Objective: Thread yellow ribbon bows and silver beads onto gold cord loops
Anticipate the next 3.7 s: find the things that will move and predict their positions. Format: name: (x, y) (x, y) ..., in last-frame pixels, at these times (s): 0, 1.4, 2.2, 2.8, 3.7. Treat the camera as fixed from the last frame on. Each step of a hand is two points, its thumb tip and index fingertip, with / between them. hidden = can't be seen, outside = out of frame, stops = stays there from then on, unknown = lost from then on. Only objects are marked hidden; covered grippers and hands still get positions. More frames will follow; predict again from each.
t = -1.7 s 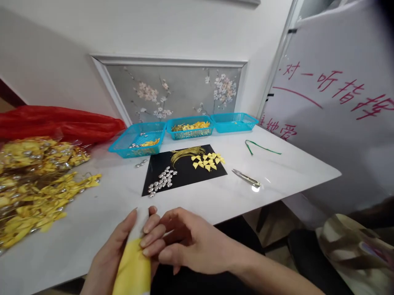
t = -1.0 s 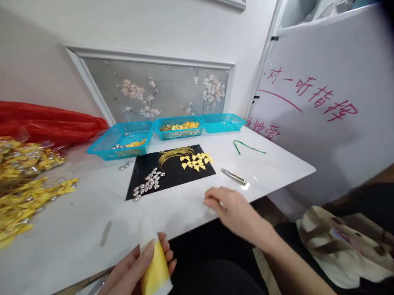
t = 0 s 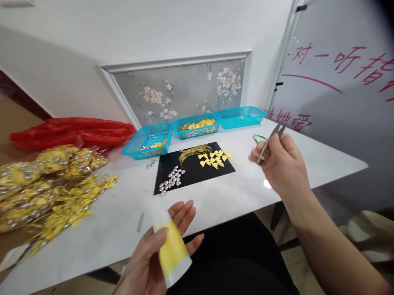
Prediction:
yellow thread spool: (170, 244) hidden (177, 231) (164, 219) (149, 252)
metal thread snips: (270, 143) hidden hidden (242, 154) (248, 154)
right hand: (274, 133)/(272, 146) (185, 225)/(196, 246) (189, 209)/(199, 230) (240, 162)/(242, 155) (217, 160)/(217, 154)

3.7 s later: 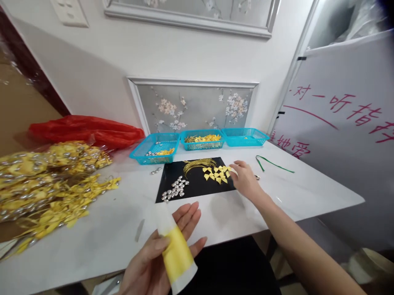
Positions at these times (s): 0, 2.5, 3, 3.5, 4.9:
yellow thread spool: (175, 250) hidden (14, 231) stops
length of thin yellow thread: hidden (322, 207) (294, 217) (262, 238) (205, 232)
right hand: (224, 174)/(224, 169) outside unknown

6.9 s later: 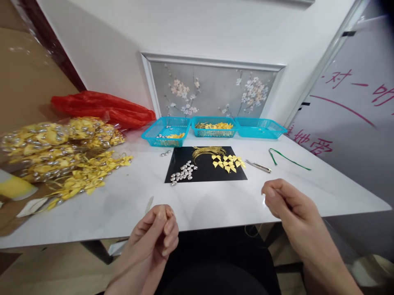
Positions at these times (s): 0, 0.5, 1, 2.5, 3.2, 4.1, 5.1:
length of thin yellow thread: (237, 221) (239, 213) (246, 197) (208, 209) (195, 223) stops
left hand: (170, 207)/(171, 220) (185, 215)/(177, 241) (176, 204)/(170, 228) (177, 206)/(174, 217) (186, 222)/(181, 227) (191, 229)/(187, 226) (193, 222)/(191, 230)
right hand: (267, 189)/(267, 203) (286, 183)/(286, 195) (321, 186)/(319, 188) (242, 197)/(247, 214) (207, 214)/(201, 228) (190, 229)/(185, 245) (196, 229)/(193, 230)

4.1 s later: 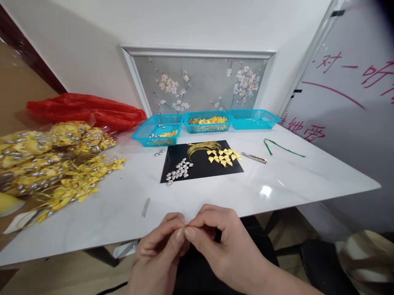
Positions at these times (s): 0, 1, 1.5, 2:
left hand: (186, 231)/(183, 228) (188, 223)/(187, 231) (180, 223)/(178, 226) (176, 232)/(175, 216)
right hand: (185, 231)/(181, 247) (192, 229)/(189, 231) (173, 233)/(183, 232) (189, 229)/(186, 244)

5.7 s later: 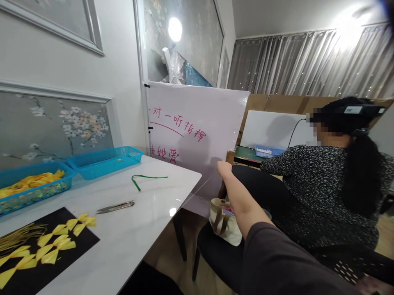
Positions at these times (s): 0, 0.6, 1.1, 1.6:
length of thin yellow thread: (196, 193) (154, 253) hidden hidden
right hand: (215, 169)/(217, 166) (181, 167)/(182, 164) unknown

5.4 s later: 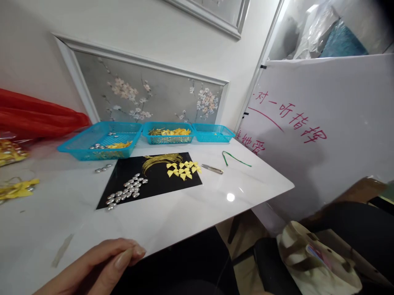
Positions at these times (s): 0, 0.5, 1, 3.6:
length of thin yellow thread: hidden (135, 286) (133, 286) outside

